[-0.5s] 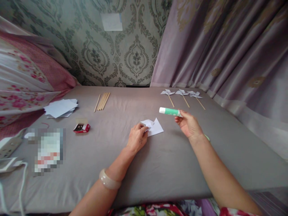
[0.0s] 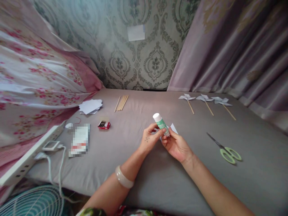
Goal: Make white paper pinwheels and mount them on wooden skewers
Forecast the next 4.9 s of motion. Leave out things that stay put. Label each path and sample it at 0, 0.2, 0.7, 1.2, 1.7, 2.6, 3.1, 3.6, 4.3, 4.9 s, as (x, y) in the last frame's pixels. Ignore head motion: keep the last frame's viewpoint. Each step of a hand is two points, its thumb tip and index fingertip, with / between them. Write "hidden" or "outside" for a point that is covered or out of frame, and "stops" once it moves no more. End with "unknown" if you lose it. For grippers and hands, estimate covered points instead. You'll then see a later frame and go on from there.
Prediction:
green and white glue stick: (162, 124) (160, 124) (132, 113) (119, 117) stops
left hand: (166, 130)/(165, 128) (164, 129)/(162, 125) (135, 116)/(132, 113) (122, 120)/(119, 117) (122, 120)/(118, 118) (125, 128)/(122, 129) (150, 128)/(149, 130) (161, 136)/(164, 136) (162, 134)/(162, 134) (161, 136)/(163, 133)
right hand: (165, 128)/(165, 129) (165, 129)/(163, 131) (180, 127)/(177, 127) (182, 128)/(178, 128) (180, 130)/(177, 130) (173, 135)/(170, 135) (165, 141)/(165, 140) (164, 142)/(164, 138) (167, 139)/(166, 139) (166, 141)/(166, 142)

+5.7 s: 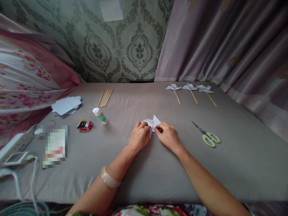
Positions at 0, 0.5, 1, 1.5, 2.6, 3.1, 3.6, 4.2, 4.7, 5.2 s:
left hand: (150, 131)/(152, 130) (150, 130)/(153, 131) (150, 131)/(152, 131) (150, 130)/(153, 130) (149, 130)/(153, 130) (149, 131)/(153, 130) (149, 131)/(153, 130) (141, 125)/(145, 123) (144, 127)/(147, 126) (147, 130)/(144, 134)
right hand: (155, 129)/(155, 130) (156, 128)/(155, 130) (155, 128)/(155, 131) (155, 127)/(155, 129) (155, 127)/(155, 129) (155, 127)/(153, 127) (155, 128)/(151, 127) (156, 126)/(152, 129) (156, 126)/(152, 129) (166, 122)/(161, 120)

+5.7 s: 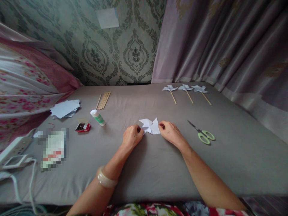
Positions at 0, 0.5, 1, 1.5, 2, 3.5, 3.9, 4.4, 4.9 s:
green and white glue stick: (99, 118) (99, 118) (99, 118) (99, 118) (99, 118) (108, 114) (144, 122) (162, 113) (155, 120)
left hand: (142, 130)/(141, 132) (140, 123)/(143, 122) (123, 115)/(121, 115) (130, 119)/(131, 119) (145, 128)/(147, 129) (113, 116)/(110, 116) (149, 125)/(147, 123) (141, 127)/(143, 126) (138, 126)/(141, 126)
right hand: (161, 127)/(158, 127) (154, 132)/(153, 136) (159, 126)/(158, 129) (157, 130)/(156, 131) (153, 138)/(153, 136) (158, 122)/(156, 121) (147, 129)/(147, 124) (166, 113)/(167, 109) (155, 120)/(153, 114)

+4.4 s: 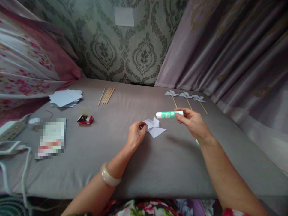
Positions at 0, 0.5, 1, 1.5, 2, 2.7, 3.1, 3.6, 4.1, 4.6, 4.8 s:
green and white glue stick: (170, 115) (161, 120) (159, 121) (157, 121) (156, 122) (156, 123) (163, 127) (173, 114) (150, 119) (107, 106) (100, 108)
left hand: (145, 126)/(147, 125) (143, 125)/(144, 125) (148, 129)/(150, 127) (149, 132)/(151, 130) (149, 132)/(151, 132) (148, 133)/(151, 132) (149, 132)/(150, 132) (151, 127)/(153, 127) (156, 125)/(153, 124) (114, 111)/(112, 111) (106, 112)/(103, 113)
right hand: (174, 114)/(174, 111) (162, 120)/(160, 114) (159, 122)/(154, 117) (157, 122)/(152, 117) (156, 122)/(149, 118) (157, 123)/(149, 120) (166, 129)/(162, 128) (178, 118)/(179, 116) (157, 119)/(153, 122) (163, 122)/(160, 123) (163, 122)/(161, 124)

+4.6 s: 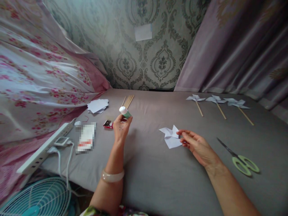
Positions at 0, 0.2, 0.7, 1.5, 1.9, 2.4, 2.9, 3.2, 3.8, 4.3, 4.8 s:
green and white glue stick: (126, 113) (120, 115) (120, 118) stops
left hand: (131, 117)/(130, 117) (125, 118)/(123, 118) (123, 121)/(121, 120) (124, 123)/(121, 122) (124, 126)/(121, 127) (144, 126)/(142, 129) (170, 139)/(172, 140) (170, 138)/(172, 140) (174, 148)/(172, 148) (172, 145)/(171, 146) (170, 145)/(171, 147)
right hand: (182, 132)/(179, 132) (182, 133)/(180, 133) (181, 134)/(179, 134) (182, 134)/(178, 135) (180, 135)/(178, 136) (178, 142)/(176, 141) (171, 148)/(172, 142) (172, 146)/(173, 145) (175, 146)/(172, 146) stops

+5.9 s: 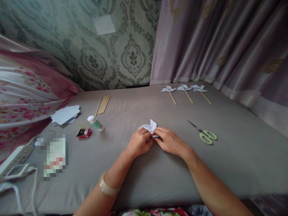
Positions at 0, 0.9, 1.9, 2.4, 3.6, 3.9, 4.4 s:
left hand: (151, 139)/(152, 140) (148, 134)/(150, 135) (148, 134)/(150, 136) (148, 134)/(150, 135) (148, 135)/(149, 137) (145, 132)/(147, 133) (141, 130)/(144, 131)
right hand: (156, 138)/(153, 137) (155, 134)/(153, 134) (154, 133)/(152, 133) (154, 133)/(151, 133) (154, 134)/(152, 136) (153, 130)/(153, 133) (154, 130)/(153, 132)

